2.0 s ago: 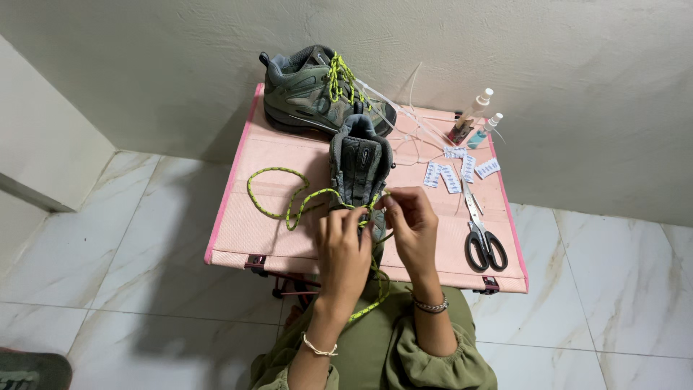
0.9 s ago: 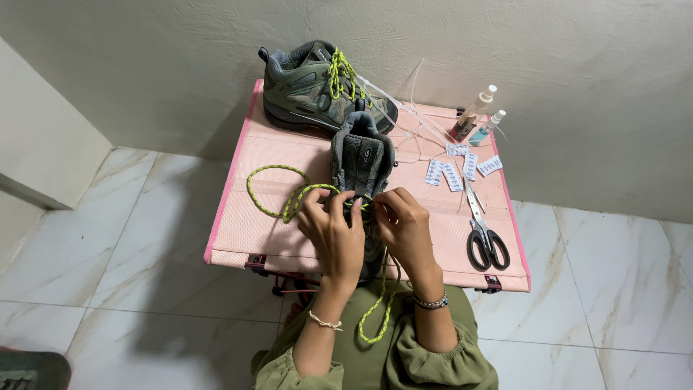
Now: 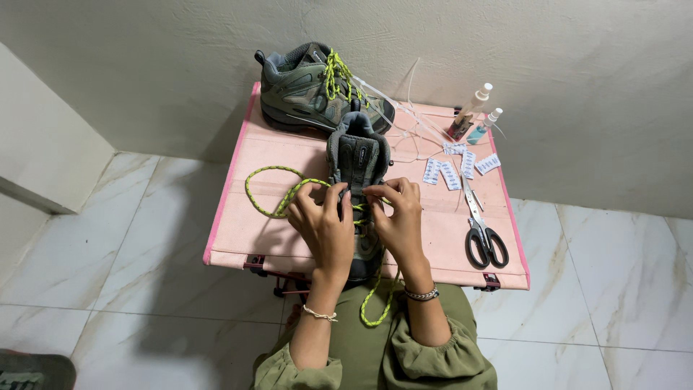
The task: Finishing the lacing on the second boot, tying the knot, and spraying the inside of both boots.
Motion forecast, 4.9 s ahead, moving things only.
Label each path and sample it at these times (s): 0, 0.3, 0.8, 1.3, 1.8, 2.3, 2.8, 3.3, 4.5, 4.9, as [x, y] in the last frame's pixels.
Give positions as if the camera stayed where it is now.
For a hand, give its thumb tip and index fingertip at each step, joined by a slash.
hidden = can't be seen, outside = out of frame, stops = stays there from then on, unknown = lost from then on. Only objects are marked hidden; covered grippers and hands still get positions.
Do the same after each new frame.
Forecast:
neon green bootlace: [325, 193] [327, 192] [328, 194] [325, 205] [333, 199] [331, 195] [303, 198] [322, 196] [330, 194] [323, 191]
left hand: [344, 195]/[342, 186] [345, 193]/[344, 187] [339, 189]/[335, 194] [275, 204]/[283, 199] [339, 211]/[348, 230] [348, 210]/[332, 207] [204, 216]/[224, 222] [349, 191]/[337, 172] [337, 184]/[332, 184] [311, 181]/[302, 178]
right hand: [369, 197]/[366, 194] [368, 196]/[366, 194] [365, 196]/[366, 186] [359, 200]/[367, 185] [391, 190]/[387, 183] [394, 188]/[388, 180] [399, 188]/[389, 182] [382, 193]/[390, 186] [349, 210]/[380, 201] [359, 207]/[382, 205]

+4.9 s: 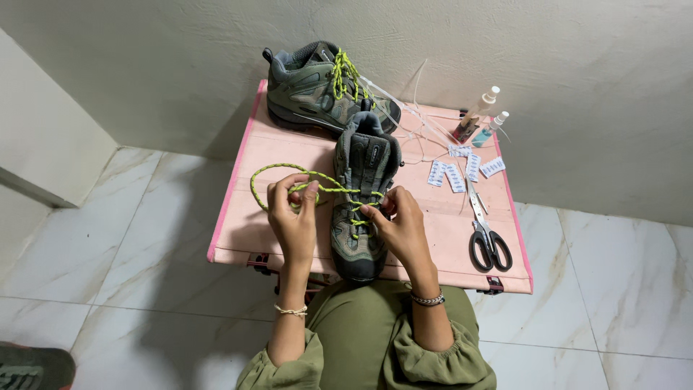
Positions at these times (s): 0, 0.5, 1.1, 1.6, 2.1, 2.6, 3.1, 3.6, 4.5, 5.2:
neon green bootlace: [327, 192] [317, 201] [322, 205] [332, 199] [337, 200] [335, 198] [327, 197] [336, 203] stops
left hand: [315, 182]/[306, 179] [357, 218]/[348, 209] [281, 174]/[304, 177] [351, 208]/[368, 213] [361, 215]/[369, 227] [351, 210]/[358, 210] [337, 191]/[340, 203] [326, 189]/[326, 190] [340, 194]/[341, 196] [342, 182]/[330, 186]
right hand: [362, 208]/[386, 207] [375, 198]/[363, 199] [397, 207]/[385, 186] [385, 216]/[373, 231] [379, 211]/[363, 220] [371, 194]/[361, 171] [359, 174]/[348, 170] [366, 180]/[353, 176] [368, 181]/[355, 178] [343, 204]/[349, 196]

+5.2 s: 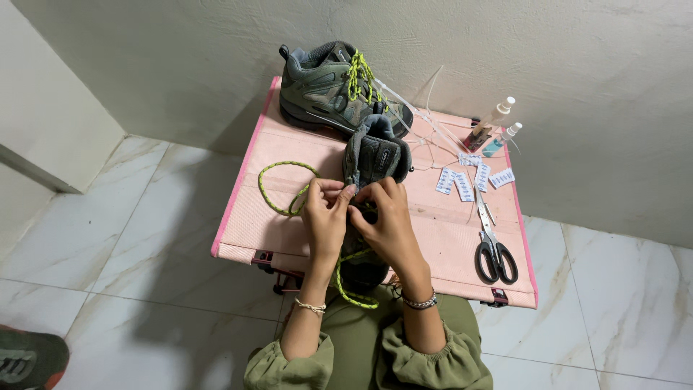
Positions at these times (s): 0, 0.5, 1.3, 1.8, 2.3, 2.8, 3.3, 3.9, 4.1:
green-grey hiking boot: [370, 196] [370, 195] [384, 199] [379, 207] [379, 205] [368, 203] stops
neon green bootlace: [341, 206] [337, 203] [373, 212] [378, 223] [377, 219] [378, 217] [368, 213] [373, 202] [376, 205]
left hand: [352, 185]/[339, 188] [352, 178]/[341, 172] [380, 192]/[373, 192] [377, 210]/[364, 211] [365, 198]/[363, 202] [386, 188]/[374, 191] [347, 176]/[348, 176] [396, 194]/[369, 195] [377, 183]/[374, 190]
right hand: [352, 208]/[359, 200] [349, 204]/[359, 198] [376, 223]/[414, 175] [386, 236]/[412, 176] [372, 238]/[407, 166] [373, 224]/[398, 162] stops

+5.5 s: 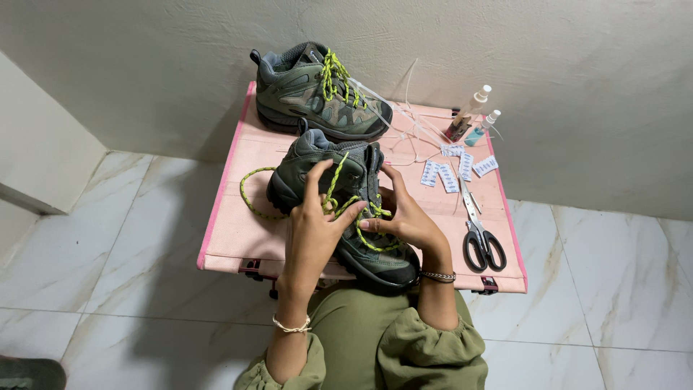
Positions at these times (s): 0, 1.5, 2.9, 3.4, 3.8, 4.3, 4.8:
left hand: [366, 202]/[329, 161] [309, 178]/[317, 185] [365, 211]/[340, 192] [352, 187]/[347, 203] [346, 179]/[342, 210] [320, 192]/[304, 198] [371, 219]/[361, 220]
right hand: [356, 225]/[375, 163] [369, 206]/[374, 161] [356, 234]/[368, 170] [358, 232]/[369, 170] [355, 228]/[369, 164] [355, 221]/[378, 160] [353, 219]/[382, 150]

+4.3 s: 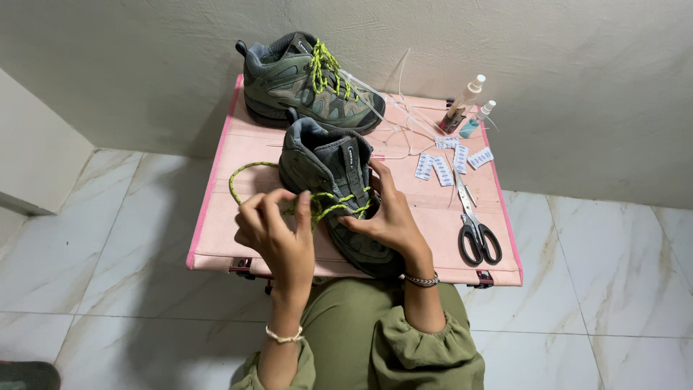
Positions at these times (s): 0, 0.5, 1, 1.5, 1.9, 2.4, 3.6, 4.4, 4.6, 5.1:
neon green bootlace: [322, 205] [314, 203] [321, 202] [317, 201] [325, 203] [329, 207] [334, 219] [345, 216] [345, 216] [333, 215]
left hand: [305, 193]/[289, 200] [358, 221]/[348, 221] [338, 214]/[327, 210] [354, 221]/[354, 218] [373, 231]/[379, 235] [321, 204]/[350, 224] [325, 210]/[342, 221] [384, 248]/[393, 248] [367, 256]/[388, 256] [351, 222]/[357, 221]
right hand: [344, 221]/[366, 158] [341, 219]/[369, 148] [339, 195]/[342, 192] [366, 203]/[340, 205] [369, 207]/[365, 218] [372, 222]/[366, 232] [381, 261]/[383, 263] [388, 228]/[375, 231] [380, 223]/[376, 223] [362, 274]/[360, 276]

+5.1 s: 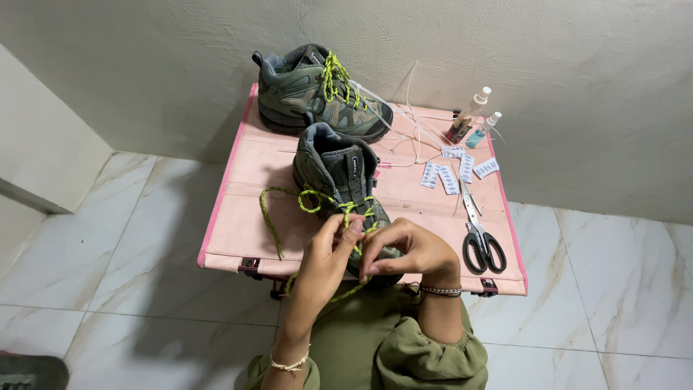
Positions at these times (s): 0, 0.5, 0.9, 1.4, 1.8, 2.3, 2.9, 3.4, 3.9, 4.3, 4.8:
neon green bootlace: [341, 217] [337, 209] [335, 209] [335, 209] [334, 208] [327, 206] stops
left hand: [358, 223]/[364, 223] [356, 216]/[353, 213] [349, 217]/[345, 217] [348, 219]/[344, 217] [350, 212]/[349, 210] [352, 212]/[350, 212] [354, 202]/[355, 197] [358, 203]/[356, 204] [351, 213]/[350, 211] [353, 211]/[354, 214] [357, 209]/[353, 207]
right hand: [368, 273]/[366, 275] [387, 193]/[384, 194] [355, 216]/[378, 192] [362, 208]/[377, 191] [363, 207]/[378, 191] [369, 200]/[368, 194] [372, 201]/[370, 194] [369, 203]/[369, 195] stops

